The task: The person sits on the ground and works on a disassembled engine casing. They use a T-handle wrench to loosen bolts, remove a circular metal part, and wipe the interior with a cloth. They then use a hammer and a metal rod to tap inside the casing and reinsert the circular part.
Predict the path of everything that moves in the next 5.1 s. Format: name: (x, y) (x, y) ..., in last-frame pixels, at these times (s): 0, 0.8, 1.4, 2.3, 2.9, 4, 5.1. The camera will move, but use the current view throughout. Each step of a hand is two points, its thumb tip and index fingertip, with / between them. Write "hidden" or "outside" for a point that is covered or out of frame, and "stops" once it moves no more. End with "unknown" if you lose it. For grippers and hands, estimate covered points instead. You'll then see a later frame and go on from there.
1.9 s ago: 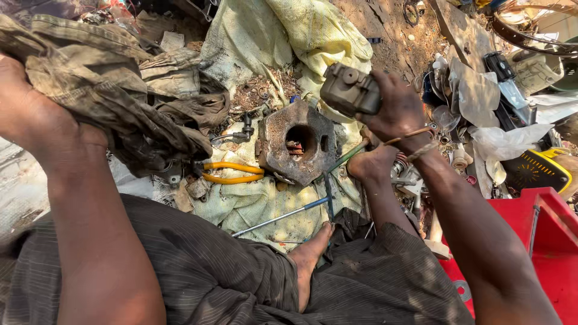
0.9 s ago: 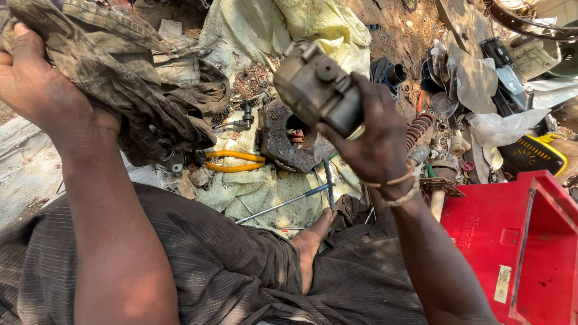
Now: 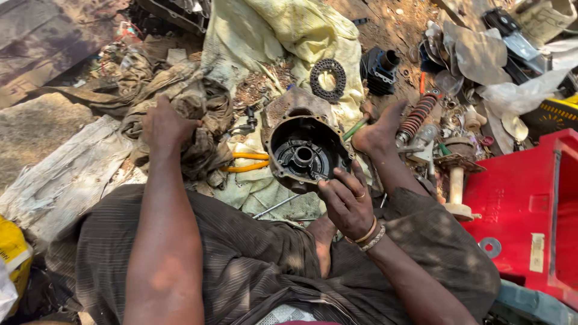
dirty olive-brown cloth: (185, 113) (163, 95) (181, 107) (165, 125) (133, 80) (120, 96) (213, 120)
small round metal engine cover: (307, 153) (310, 193) outside hidden hidden hidden hidden
black toothed metal ring: (328, 79) (328, 79) (328, 79) (328, 79) (328, 79) outside hidden
left hand: (201, 124)/(168, 107) (195, 125)/(184, 110) (212, 122)/(210, 126) (233, 135)/(221, 119) (104, 78)/(94, 82) (157, 73)/(166, 79) (278, 151)/(290, 113)
right hand: (327, 190)/(323, 180) (332, 219)/(332, 193) unknown

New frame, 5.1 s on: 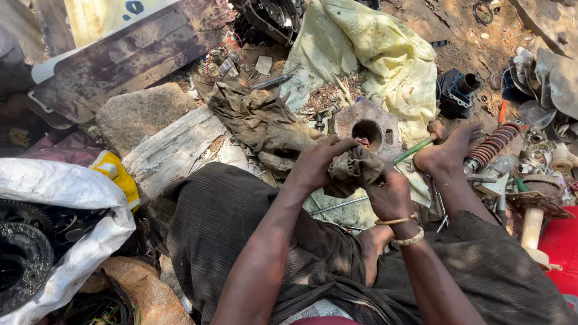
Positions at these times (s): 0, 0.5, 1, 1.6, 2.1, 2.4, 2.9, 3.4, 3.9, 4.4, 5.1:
dirty olive-brown cloth: (284, 135) (155, 64) (190, 80) (165, 80) (143, 80) (143, 80) (143, 80) (143, 80) (143, 80) (143, 80) (206, 76)
blue T-handle wrench: (341, 205) (341, 205) (341, 205) (357, 200) (533, 195) (505, 194) stops
large open engine casing: (269, 18) (269, 18) (269, 18) (269, 18) (269, 18) (269, 18) outside outside (341, 55) (399, 123) (404, 130)
left hand: (341, 172)/(358, 138) (182, 91)/(162, 65) (194, 90)/(182, 75) (262, 86)/(255, 80) (277, 93)/(269, 86) (275, 70)/(268, 70) (258, 12)/(244, 22) (239, 9)/(239, 19) (294, 73)/(293, 78) (344, 111)/(321, 101) (189, 69)/(185, 60)
right hand: (357, 173)/(359, 159) (382, 223)/(383, 213) (384, 213)/(386, 207) (397, 177)/(404, 178) (487, 119)/(463, 128) (485, 112)/(454, 125) (485, 116)/(470, 127) (484, 200)/(490, 202) (477, 189)/(483, 185) (475, 188)/(479, 185) (450, 185)/(445, 181)

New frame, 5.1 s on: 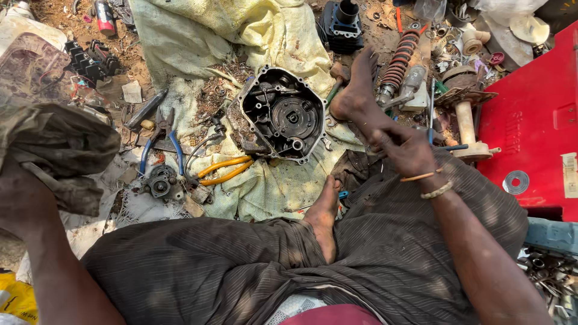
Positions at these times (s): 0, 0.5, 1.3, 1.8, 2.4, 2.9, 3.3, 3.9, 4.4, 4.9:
dirty olive-brown cloth: (56, 149) (183, 156) (130, 154) (95, 174) (106, 174) (98, 176) (93, 170) (164, 149) (159, 158) (167, 158)
large open engine casing: (284, 115) (284, 115) (284, 115) (284, 115) (284, 115) (284, 115) (284, 115) (295, 112) (292, 117) (291, 117)
green-handled hammer: (335, 88) (335, 88) (335, 88) (335, 88) (337, 86) (346, 90) (383, 116) (370, 123) (341, 127) (332, 132)
left hand: (28, 153)/(17, 145) (230, 185)/(188, 139) (65, 175)/(100, 186) (235, 167)/(219, 164) (329, 197)/(327, 176) (78, 161)/(66, 169) (63, 165)/(56, 162) (260, 90)/(244, 91) (213, 103)/(203, 102) (251, 123)/(245, 128)
right hand: (371, 137)/(368, 133) (228, 148)/(220, 156) (267, 147)/(236, 148) (321, 158)/(302, 156) (329, 117)/(328, 117) (333, 92)/(334, 97) (375, 134)/(374, 154) (367, 161)/(363, 167) (347, 163)/(347, 159) (341, 168)/(339, 166)

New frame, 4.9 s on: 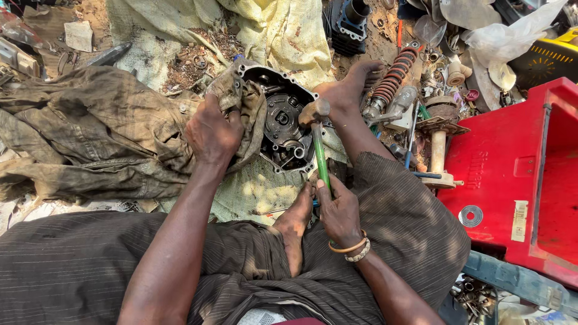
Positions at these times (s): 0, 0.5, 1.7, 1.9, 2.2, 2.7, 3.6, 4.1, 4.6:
dirty olive-brown cloth: (113, 131) (117, 135) (115, 140) (110, 137) (105, 141) (103, 140) (106, 134) (102, 144) (99, 139)
large open engine casing: (278, 117) (277, 119) (274, 119) (275, 113) (272, 116) (272, 119) (276, 120) (275, 125) (268, 125)
green-handled hammer: (319, 144) (329, 146) (310, 154) (328, 149) (306, 155) (314, 148) (293, 159) (296, 161) (317, 157)
left hand: (228, 112)/(219, 115) (228, 113)/(219, 115) (226, 111)/(218, 108) (223, 109)/(218, 112) (221, 105)/(217, 103) (225, 103)/(219, 101) (222, 99)/(223, 93) (221, 97)/(219, 96) (220, 96)/(218, 94)
right hand: (319, 183)/(315, 179) (322, 188)/(323, 175) (312, 186)/(313, 175) (317, 184)/(320, 171) (308, 191)/(312, 175) (326, 187)/(329, 169) (321, 186)/(325, 173) (319, 184)/(323, 170) (327, 182)/(332, 169)

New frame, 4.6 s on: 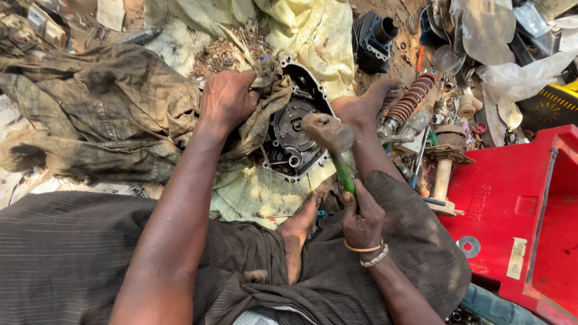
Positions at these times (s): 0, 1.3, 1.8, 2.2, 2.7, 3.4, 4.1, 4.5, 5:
dirty olive-brown cloth: (122, 113) (135, 123) (125, 126) (121, 134) (115, 134) (118, 132) (109, 131) stops
green-handled hammer: (339, 161) (320, 156) (321, 135) (317, 133) (316, 130) (328, 133) (349, 129) (345, 139) (336, 140)
left hand: (247, 87)/(245, 85) (286, 156)/(261, 168) (235, 162)/(233, 155) (251, 175)/(230, 164) (252, 168)/(229, 155) (256, 150)/(240, 152) (251, 147)/(239, 157) stops
right hand: (342, 187)/(348, 174) (329, 186)/(332, 177) (330, 166)/(337, 155) (326, 164)/(332, 155) (325, 164)/(331, 155) (336, 164)/(342, 152) (347, 171)/(352, 157) (347, 177)/(355, 162) (344, 177)/(352, 163)

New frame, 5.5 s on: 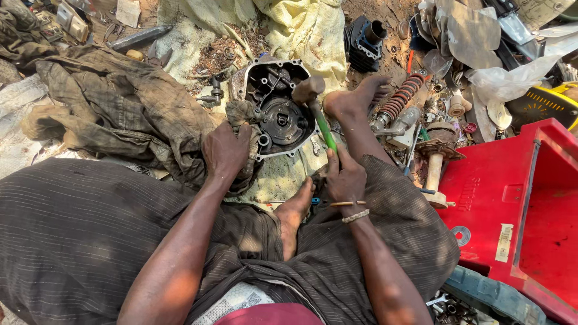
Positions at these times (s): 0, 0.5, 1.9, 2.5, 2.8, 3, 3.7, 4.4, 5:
dirty olive-brown cloth: (126, 110) (131, 111) (110, 115) (169, 145) (104, 90) (108, 79) (169, 110) (174, 112) (168, 109)
blue T-handle wrench: (411, 156) (411, 156) (411, 156) (411, 156) (411, 156) (442, 154) (376, 96) (307, 74) (300, 52)
large open engine casing: (280, 108) (282, 111) (303, 110) (303, 110) (303, 110) (303, 110) (282, 108) (280, 103) (276, 99)
green-handled hammer: (321, 119) (321, 124) (325, 180) (314, 188) stops
left hand: (250, 129)/(238, 142) (251, 127)/(240, 141) (116, 89)/(72, 64) (176, 165)/(166, 149) (85, 88)/(59, 85) (126, 108)/(79, 99) (250, 121)/(204, 94) (258, 125)/(206, 91) (262, 127)/(207, 98)
right hand: (335, 151)/(339, 145) (329, 160)/(336, 150) (326, 198)/(321, 201) (416, 179)/(420, 171) (423, 196)/(415, 175) (433, 182)/(428, 166) (452, 84)/(465, 70) (385, 51)/(390, 36) (357, 15)/(366, 8)

